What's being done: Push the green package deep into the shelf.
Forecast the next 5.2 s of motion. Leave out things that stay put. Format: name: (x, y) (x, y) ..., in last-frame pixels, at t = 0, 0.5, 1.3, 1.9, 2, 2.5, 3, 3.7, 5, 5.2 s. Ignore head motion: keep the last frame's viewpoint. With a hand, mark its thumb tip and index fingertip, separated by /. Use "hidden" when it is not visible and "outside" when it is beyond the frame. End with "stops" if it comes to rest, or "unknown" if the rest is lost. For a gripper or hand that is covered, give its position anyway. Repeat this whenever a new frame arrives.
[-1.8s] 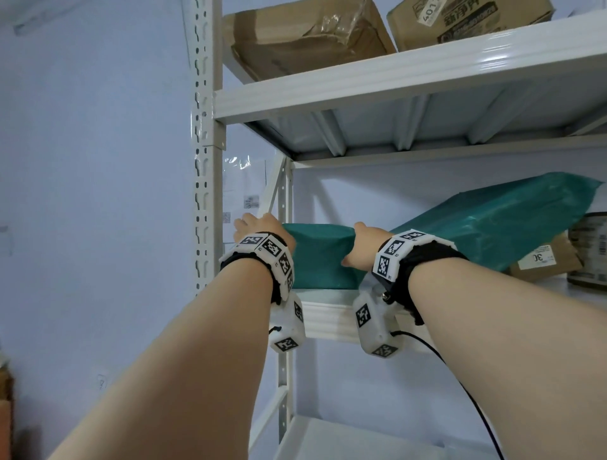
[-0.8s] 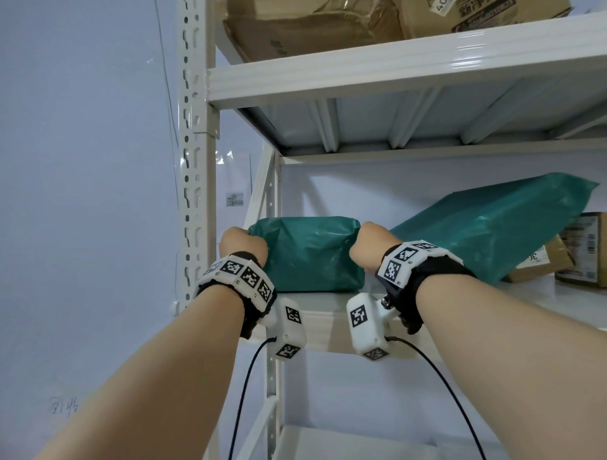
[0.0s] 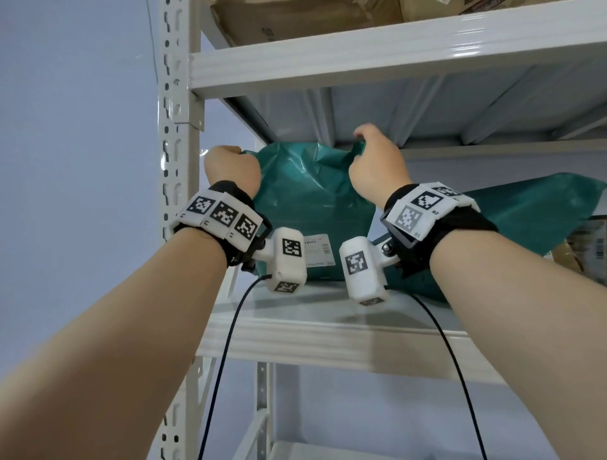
green plastic mailer package: (308, 209) (311, 198) (311, 204) (309, 209) (310, 208) (305, 208) (308, 215) (309, 217) (294, 212) (294, 212)
left hand: (239, 158)/(240, 146) (249, 117)/(254, 117) (282, 122)/(282, 132) (276, 140)/(275, 136) (280, 139)/(253, 134) (273, 171)/(255, 168) (280, 206)/(268, 195) (270, 221)/(265, 217) (244, 211)/(242, 214) (248, 212)/(241, 212)
right hand: (365, 156)/(354, 133) (372, 124)/(354, 122) (340, 127)/(345, 127) (321, 140)/(335, 139) (317, 142)/(334, 143) (316, 160)/(338, 140) (318, 196)/(341, 168) (324, 211)/(348, 186) (317, 185)/(345, 162) (318, 186)/(344, 163)

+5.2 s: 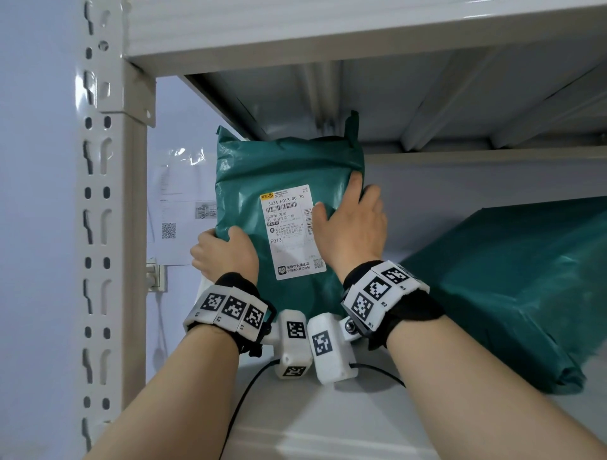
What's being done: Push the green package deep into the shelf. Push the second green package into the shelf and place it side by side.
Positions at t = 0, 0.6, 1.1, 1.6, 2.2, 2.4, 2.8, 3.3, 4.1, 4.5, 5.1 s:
green plastic mailer package: (514, 285) (514, 285) (514, 285) (514, 285) (552, 283) (564, 272) (543, 253) (532, 256) (449, 213) (422, 227) (406, 227)
left hand: (229, 235)/(220, 233) (247, 224)/(222, 207) (330, 178)/(310, 138) (400, 188)/(391, 169) outside/(605, 251) outside outside/(582, 226) (606, 227)/(573, 229) (465, 180)/(444, 188) (412, 204)/(405, 213) (382, 220)/(366, 205)
right hand: (323, 202)/(356, 171) (319, 201)/(346, 169) (371, 169)/(391, 160) (429, 181)/(439, 186) outside outside outside outside (579, 229)/(569, 235) (524, 229)/(530, 238) (475, 239)/(479, 236)

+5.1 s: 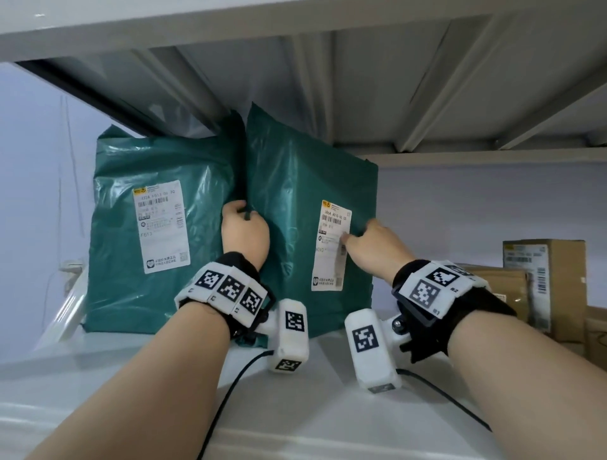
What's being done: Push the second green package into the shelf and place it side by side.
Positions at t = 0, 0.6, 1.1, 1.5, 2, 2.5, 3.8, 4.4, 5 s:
green plastic mailer package: (308, 226) (303, 224) (303, 223) (317, 229) (321, 235) (319, 234) (303, 237) stops
left hand: (251, 212)/(244, 200) (279, 193)/(254, 207) (303, 226)/(248, 203) (303, 229)/(265, 212) (284, 224)/(280, 219) (272, 219)/(252, 192) (234, 226)/(209, 213) (231, 226)/(210, 213) (254, 191)/(251, 172)
right hand: (344, 232)/(358, 231) (327, 240)/(336, 237) (331, 246)/(340, 246) (354, 255)/(369, 233) (372, 262)/(387, 235) (377, 244)/(386, 241) (368, 221)/(372, 234) (368, 220)/(371, 230) (375, 217)/(379, 224)

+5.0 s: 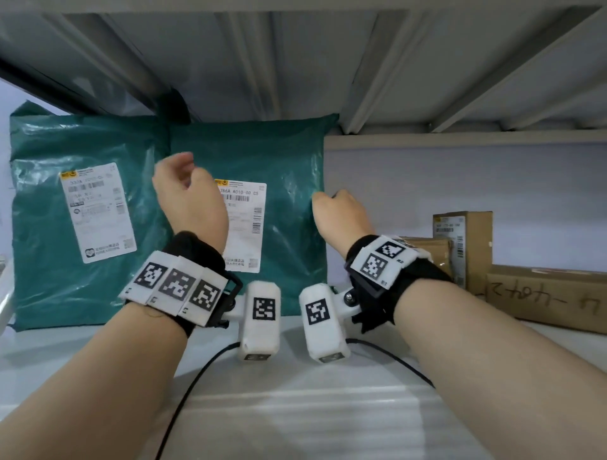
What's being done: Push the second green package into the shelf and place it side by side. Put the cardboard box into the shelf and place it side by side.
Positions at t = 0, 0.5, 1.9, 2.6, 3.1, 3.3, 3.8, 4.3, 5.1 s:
cardboard box with 3C sticker: (429, 254) (429, 254) (435, 234) (418, 244) (413, 245) (409, 244) (393, 243) (391, 242) (366, 245)
left hand: (199, 173)/(195, 153) (392, 186)/(406, 189) (402, 200)/(409, 204) (381, 200)/(397, 210) (381, 202)/(394, 210) (391, 203)/(384, 212) (393, 195)/(353, 198) (398, 192)/(372, 171) (400, 192)/(405, 169)
right hand: (321, 196)/(326, 203) (417, 211)/(416, 222) (455, 193)/(460, 192) (441, 196)/(442, 193) (431, 216)/(437, 213) (428, 222)/(433, 220) (414, 222)/(416, 228) (407, 236)/(400, 234) (403, 266)/(409, 275)

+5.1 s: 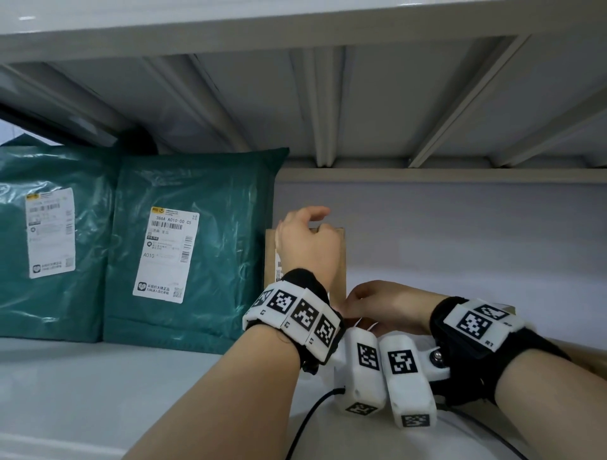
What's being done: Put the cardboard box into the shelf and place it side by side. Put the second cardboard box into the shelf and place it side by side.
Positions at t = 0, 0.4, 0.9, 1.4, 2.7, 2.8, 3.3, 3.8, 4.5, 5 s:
narrow cardboard box with handwriting: (583, 358) (583, 358) (583, 358) (583, 358) (468, 296) (461, 293) (440, 296) (413, 306) (406, 300) (389, 293)
left hand: (326, 228)/(335, 205) (319, 226)/(332, 205) (372, 217)/(398, 212) (496, 284)/(495, 292) (447, 263)/(454, 298) (437, 261)/(432, 289) (414, 253)/(421, 255) (412, 266)/(420, 262) (395, 274)/(393, 270) (391, 265)/(383, 260)
right hand: (331, 311)/(340, 321) (328, 307)/(343, 319) (373, 257)/(391, 279) (510, 306)/(535, 318) (506, 225)/(504, 252) (491, 230)/(500, 242) (424, 236)/(453, 245) (419, 250)/(434, 260) (426, 296)/(422, 287) (413, 299)/(406, 291)

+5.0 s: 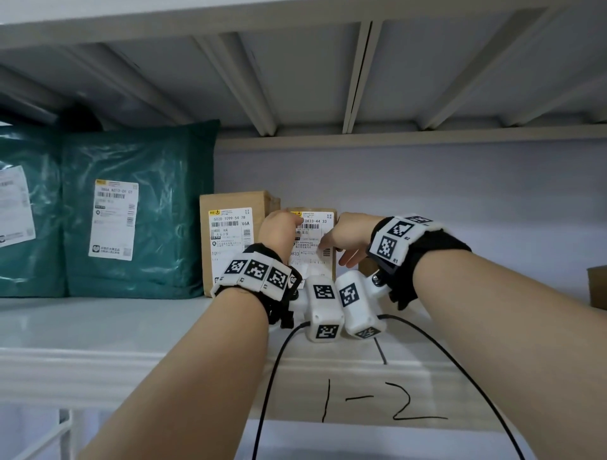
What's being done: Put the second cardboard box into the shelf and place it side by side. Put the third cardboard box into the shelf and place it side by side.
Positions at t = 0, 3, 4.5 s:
narrow cardboard box with handwriting: (311, 245) (320, 258) (320, 258)
small cardboard box with label: (367, 268) (403, 269) (353, 250)
left hand: (302, 220)/(301, 217) (383, 231)/(378, 258) (305, 194)/(302, 196)
right hand: (320, 246)/(321, 241) (410, 263)/(427, 260) (376, 220)/(377, 203)

